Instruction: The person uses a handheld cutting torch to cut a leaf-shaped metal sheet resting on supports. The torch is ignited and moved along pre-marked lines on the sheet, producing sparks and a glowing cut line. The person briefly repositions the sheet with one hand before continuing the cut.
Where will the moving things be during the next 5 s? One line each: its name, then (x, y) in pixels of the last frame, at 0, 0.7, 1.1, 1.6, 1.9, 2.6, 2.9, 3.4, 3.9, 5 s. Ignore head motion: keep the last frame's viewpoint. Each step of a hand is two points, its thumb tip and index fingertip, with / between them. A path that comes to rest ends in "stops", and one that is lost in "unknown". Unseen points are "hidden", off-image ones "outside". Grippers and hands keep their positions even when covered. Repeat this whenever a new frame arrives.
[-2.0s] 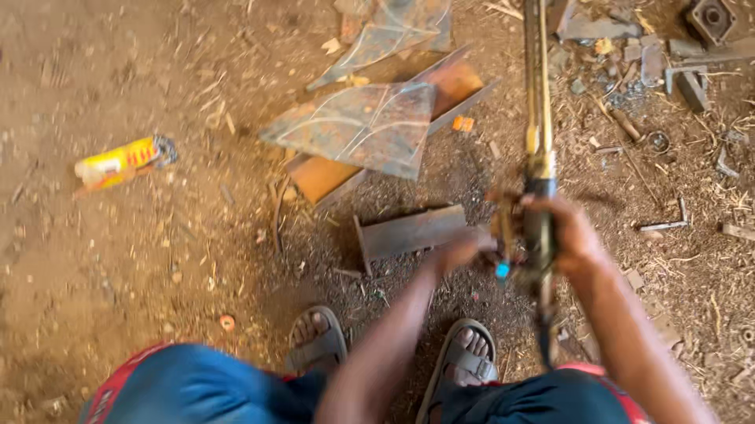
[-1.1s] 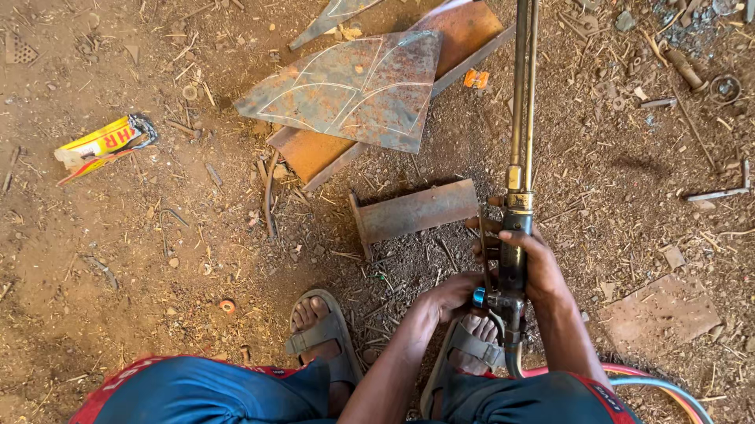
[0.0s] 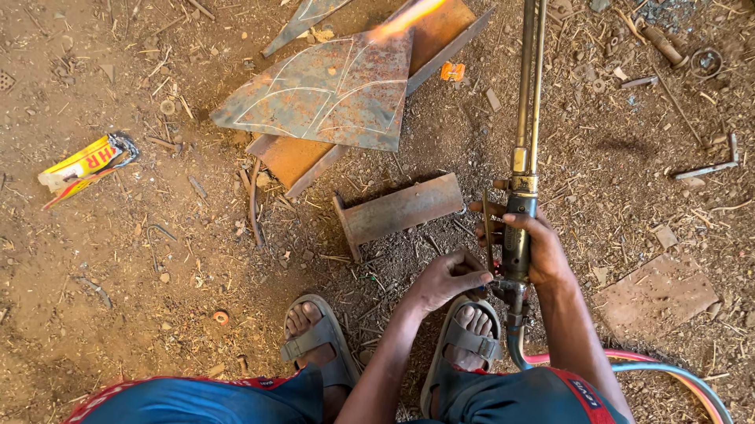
brass cutting torch with black handle: (524, 186) (522, 187) (535, 190) (554, 193) (557, 215) (586, 180) (574, 182) (565, 189) (569, 190) (560, 189)
left hand: (485, 279)/(482, 275) (486, 274)/(479, 283) (486, 185)/(494, 184) (554, 132)/(545, 143) (568, 129)/(564, 138) (550, 264)/(542, 287) (544, 274)/(534, 290) (545, 265)/(535, 288) (542, 270)/(539, 292) (514, 275)/(511, 306)
right hand: (506, 218)/(497, 185) (505, 221)/(496, 185) (517, 228)/(513, 194) (558, 199)/(536, 205) (581, 202)/(544, 209) (558, 182)/(528, 165) (544, 185)/(525, 167) (537, 194)/(516, 174) stops

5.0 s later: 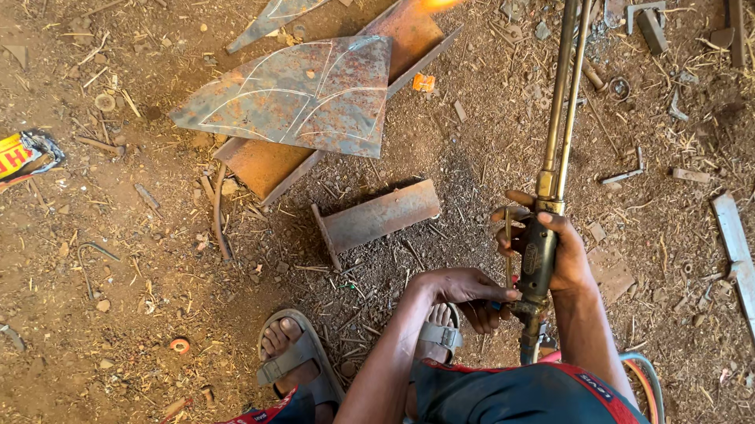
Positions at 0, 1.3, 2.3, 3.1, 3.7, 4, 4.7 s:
brass cutting torch with black handle: (549, 206) (543, 209) (497, 186) (484, 183) stops
left hand: (510, 289)/(500, 315) (518, 283)/(508, 308) (485, 165)/(491, 165) (474, 188)/(484, 183) (474, 189)/(486, 190) (475, 190)/(485, 190) (473, 190)/(485, 198)
right hand: (543, 218)/(508, 194) (538, 221)/(504, 199) (490, 197)/(479, 196) (492, 176)/(471, 203) stops

